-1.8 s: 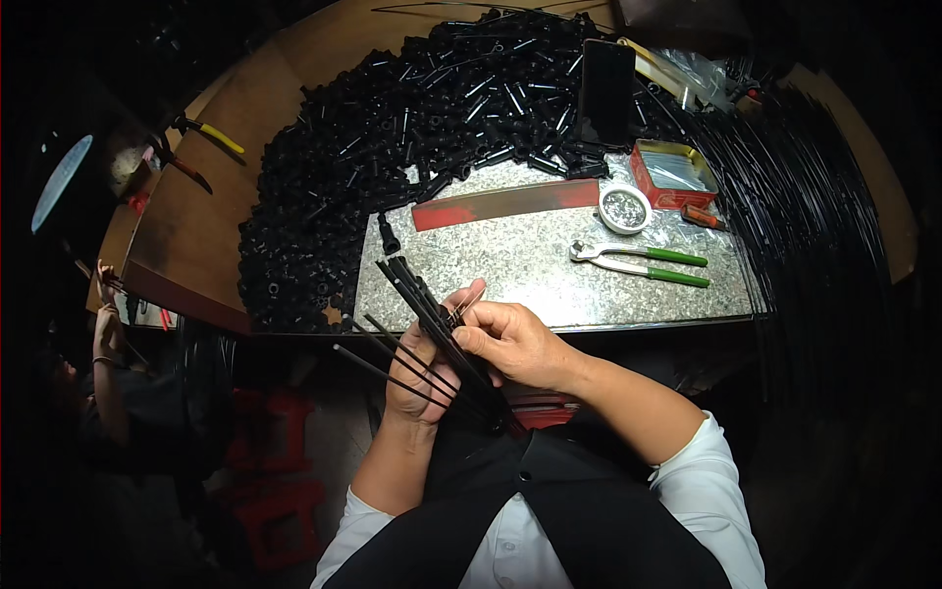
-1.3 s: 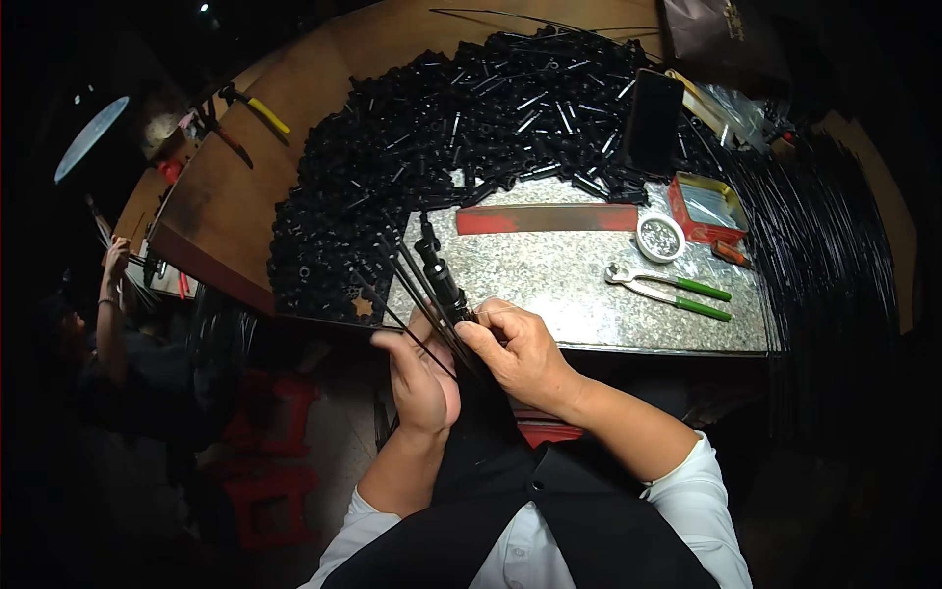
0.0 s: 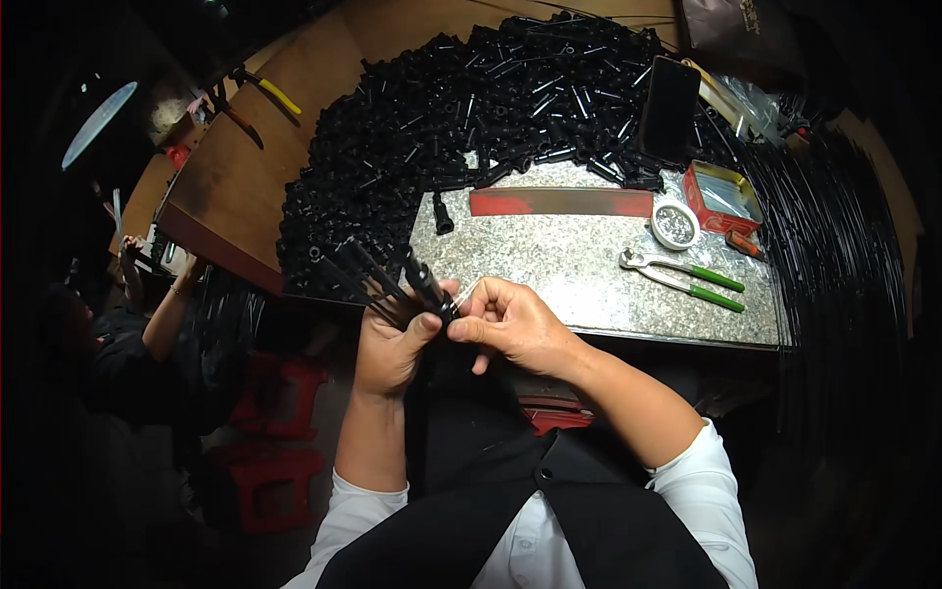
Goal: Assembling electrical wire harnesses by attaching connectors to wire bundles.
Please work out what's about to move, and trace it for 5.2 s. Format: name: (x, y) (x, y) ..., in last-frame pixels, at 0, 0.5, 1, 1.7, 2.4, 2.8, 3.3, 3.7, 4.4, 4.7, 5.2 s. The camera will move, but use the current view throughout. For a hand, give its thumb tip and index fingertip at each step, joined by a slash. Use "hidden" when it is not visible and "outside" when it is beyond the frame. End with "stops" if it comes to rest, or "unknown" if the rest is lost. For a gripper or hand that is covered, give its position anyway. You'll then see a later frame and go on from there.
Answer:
bundle of thin black rods with connector: (428, 312) (417, 322) (410, 325) (413, 337) (391, 323) (383, 316) (405, 333) (438, 331) (450, 337) (462, 347) (459, 349)
green-handled pincers: (681, 278) (681, 278) (681, 278) (681, 278) (681, 278) (678, 279) (665, 257) (588, 310) (563, 350) (567, 407) (565, 408)
left hand: (436, 319)/(442, 284) (445, 316)/(422, 295) (438, 328)/(417, 306) (445, 332)/(428, 322) (426, 313)/(412, 289) (417, 301)/(416, 304) (451, 317)/(439, 323) (500, 382)/(466, 301) (512, 389)/(487, 317) (510, 408)/(508, 361) (485, 424)/(514, 355)
right hand: (448, 333)/(470, 328) (442, 328)/(454, 331) (446, 342)/(450, 337) (447, 351)/(449, 324) (556, 329)/(564, 297) (695, 300)/(712, 290) (673, 300)/(690, 295) (629, 307)/(646, 295) (603, 359)/(607, 335) (592, 467)/(575, 436) (592, 440)/(587, 440)

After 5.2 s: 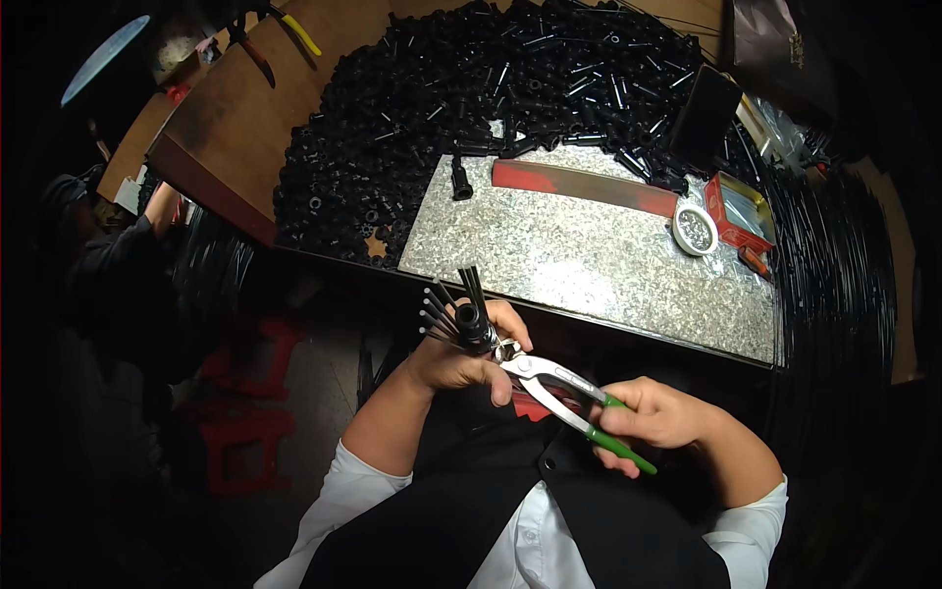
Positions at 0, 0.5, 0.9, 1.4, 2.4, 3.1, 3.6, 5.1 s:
bundle of thin black rods with connector: (473, 327) (481, 321) (477, 312) (485, 307) (490, 311) (474, 306) (476, 312) (485, 322)
green-handled pincers: (571, 399) (577, 396) (570, 382) (580, 367) (599, 352) (589, 359) (607, 335) (602, 335)
left hand: (498, 411)/(526, 339) (522, 392)/(518, 336) (518, 387)/(524, 322) (508, 380)/(518, 315) (532, 382)/(514, 307) (488, 353)/(493, 307) (507, 354)/(498, 323) (532, 375)/(503, 332)
right hand: (599, 435)/(591, 434) (610, 423)/(602, 424) (613, 389)/(609, 426) (611, 419)/(598, 396) (644, 364)/(655, 345) (620, 390)/(631, 365) (651, 333)/(670, 324) (647, 331)/(675, 317)

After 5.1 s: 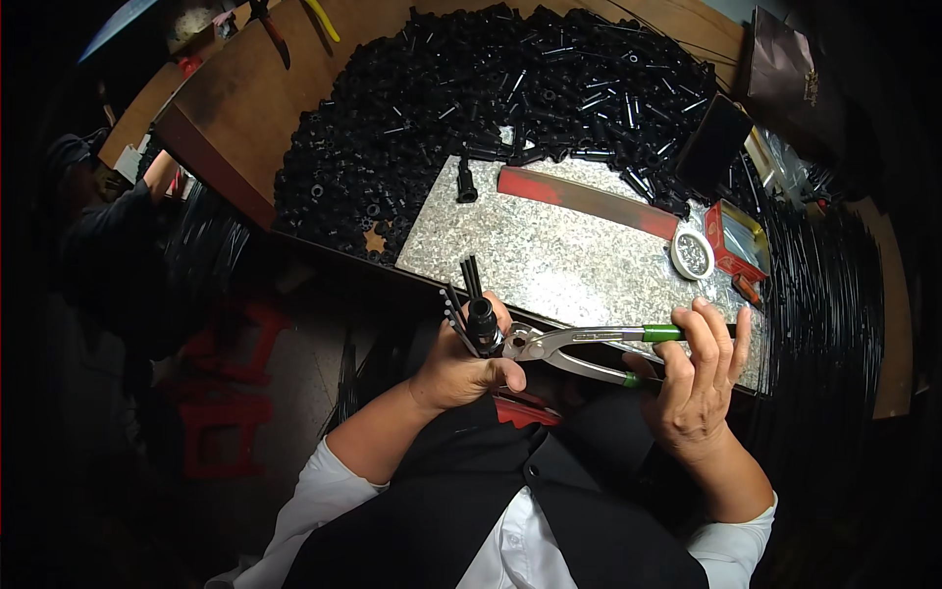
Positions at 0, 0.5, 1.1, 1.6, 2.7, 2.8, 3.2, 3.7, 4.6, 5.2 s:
bundle of thin black rods with connector: (481, 327) (477, 327) (492, 381) (504, 326) (520, 327) (518, 327) (504, 320) (510, 316) (501, 327) (505, 328)
green-handled pincers: (596, 350) (593, 357) (585, 434) (583, 392) (596, 368) (595, 369) (585, 370) (628, 328) (673, 236) (675, 224)
left hand: (525, 384)/(497, 339) (525, 380)/(495, 339) (521, 443)/(546, 378) (526, 400)/(547, 335) (546, 398)/(555, 323) (545, 399)/(554, 321) (528, 383)/(542, 321) (544, 379)/(521, 346) (548, 379)/(533, 293) (553, 380)/(536, 303)
right hand: (640, 350)/(670, 339) (646, 357)/(672, 362) (617, 475)/(616, 474) (621, 416)/(617, 419) (639, 396)/(614, 348) (634, 399)/(609, 352) (597, 394)/(596, 370) (655, 326)/(665, 325) (693, 257)/(698, 248) (689, 254)/(688, 248)

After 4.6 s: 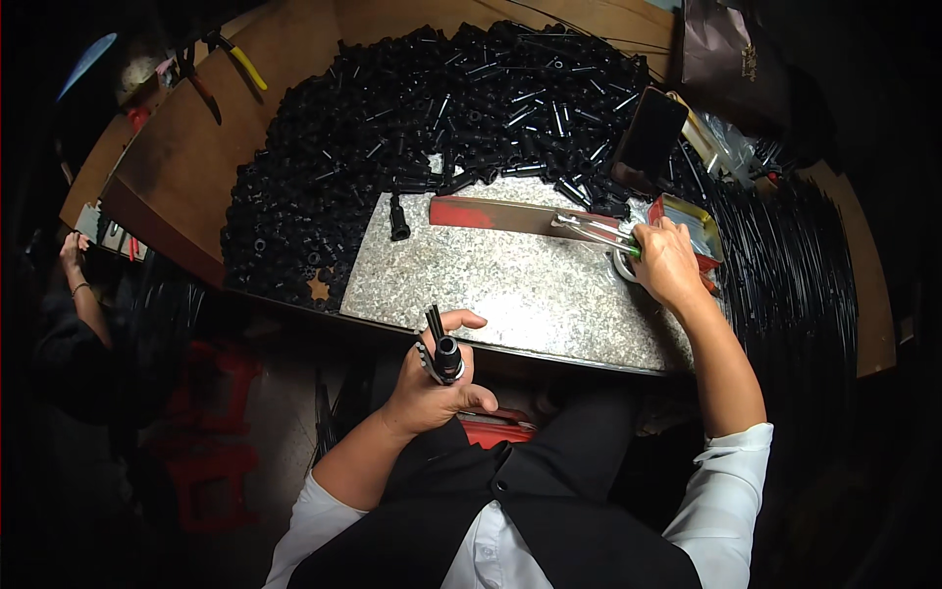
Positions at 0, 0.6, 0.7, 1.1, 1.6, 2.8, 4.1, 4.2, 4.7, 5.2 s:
bundle of thin black rods with connector: (445, 361) (448, 361) (453, 358) (453, 355) (447, 359) (344, 351) (400, 354) (399, 354) (411, 374) (322, 336)
green-handled pincers: (615, 239) (611, 229) (601, 256) (542, 357) (547, 358) (475, 363) (506, 374) (508, 375) (518, 401) (582, 317)
left hand: (498, 405)/(473, 322) (502, 406)/(478, 331) (504, 406)/(477, 320) (507, 406)/(477, 319) (493, 410)/(472, 334) (368, 396)/(409, 310) (452, 403)/(458, 337) (445, 406)/(458, 339) (473, 411)/(469, 380) (266, 330)/(366, 292)
right hand: (639, 256)/(643, 246) (631, 256)/(629, 250) (589, 284)/(586, 282) (477, 370)/(475, 364) (468, 369)/(470, 366) (502, 399)/(476, 344) (544, 385)/(500, 343) (544, 385)/(501, 342) (566, 407)/(512, 373) (587, 357)/(588, 296)

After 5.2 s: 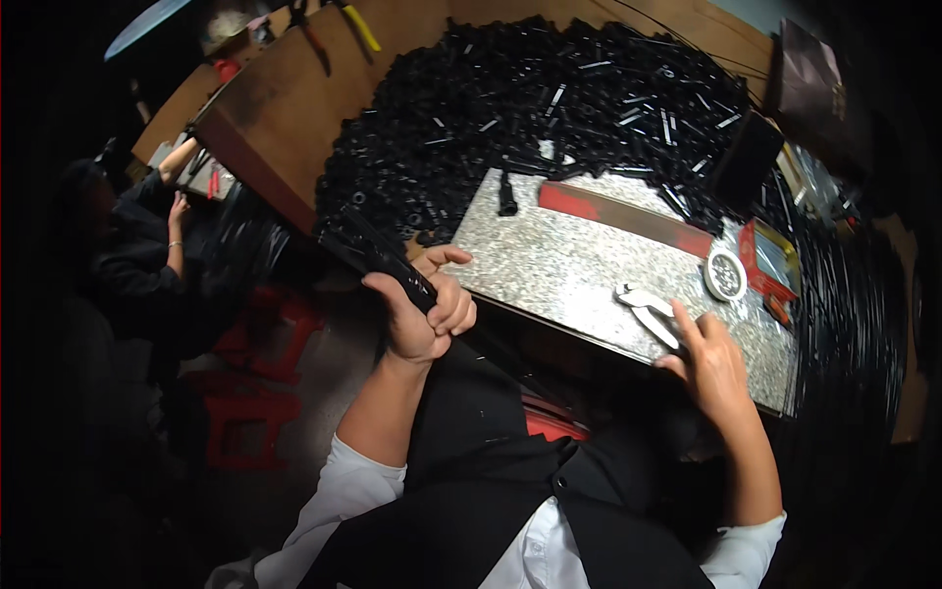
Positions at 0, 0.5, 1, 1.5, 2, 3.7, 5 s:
bundle of thin black rods with connector: (419, 294) (579, 378) (595, 362) (627, 338) (610, 329) (608, 312) (605, 306)
green-handled pincers: (664, 324) (699, 329) stops
small black round connector cap: hidden hidden hidden hidden hidden (520, 190) (600, 212)
left hand: (362, 279)/(470, 260) (416, 282)/(502, 280) (589, 363)/(573, 235) (622, 325)/(623, 225) (643, 264)/(652, 242) (520, 195)/(526, 170) (591, 221)/(609, 194)
right hand: (663, 363)/(676, 303) (686, 454)/(684, 377) (554, 411)/(571, 407) (609, 373)/(616, 342) (635, 295)/(646, 295) (610, 272)/(625, 252) (602, 261)/(593, 235)

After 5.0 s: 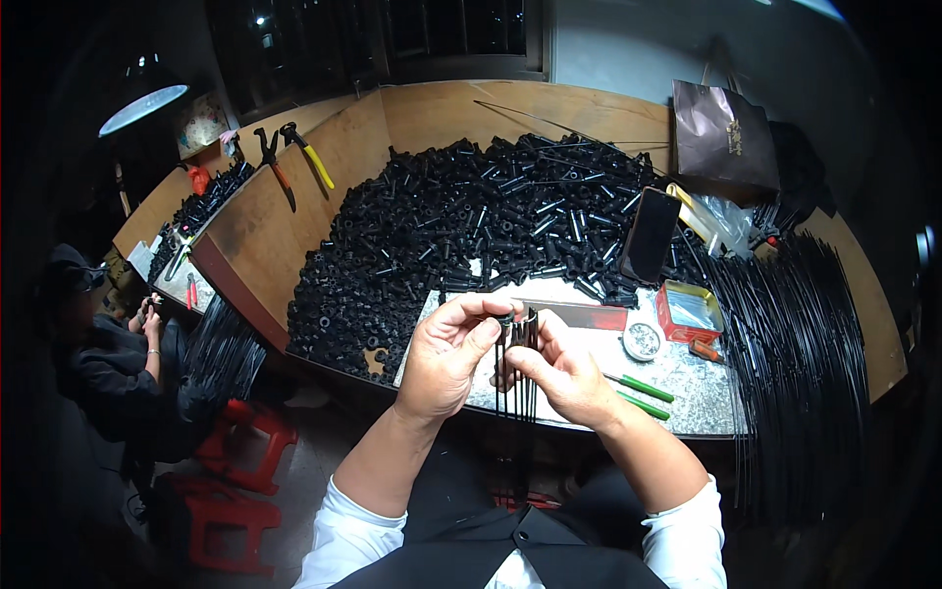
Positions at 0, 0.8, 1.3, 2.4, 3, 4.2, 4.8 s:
bundle of thin black rods with connector: (520, 386) (516, 383) (518, 386) (480, 394) (484, 402) (474, 419) (477, 425)
green-handled pincers: (630, 392) (630, 392) (630, 392) (630, 392) (630, 392) (555, 387) (544, 410)
small black round connector cap: (502, 318) (505, 323) (515, 326) (469, 363) (470, 376) (470, 406) (474, 416)
left hand: (496, 326)/(506, 304) (492, 327)/(513, 310) (504, 322)/(511, 275) (488, 373)/(488, 354) (483, 376)/(475, 350) (520, 428)/(483, 387) (526, 425)/(496, 406)
right hand: (514, 353)/(506, 335) (517, 353)/(493, 343) (512, 362)/(499, 355) (481, 385)/(486, 387) (496, 412)/(514, 404) (602, 396)/(612, 377) (598, 411)/(602, 400)

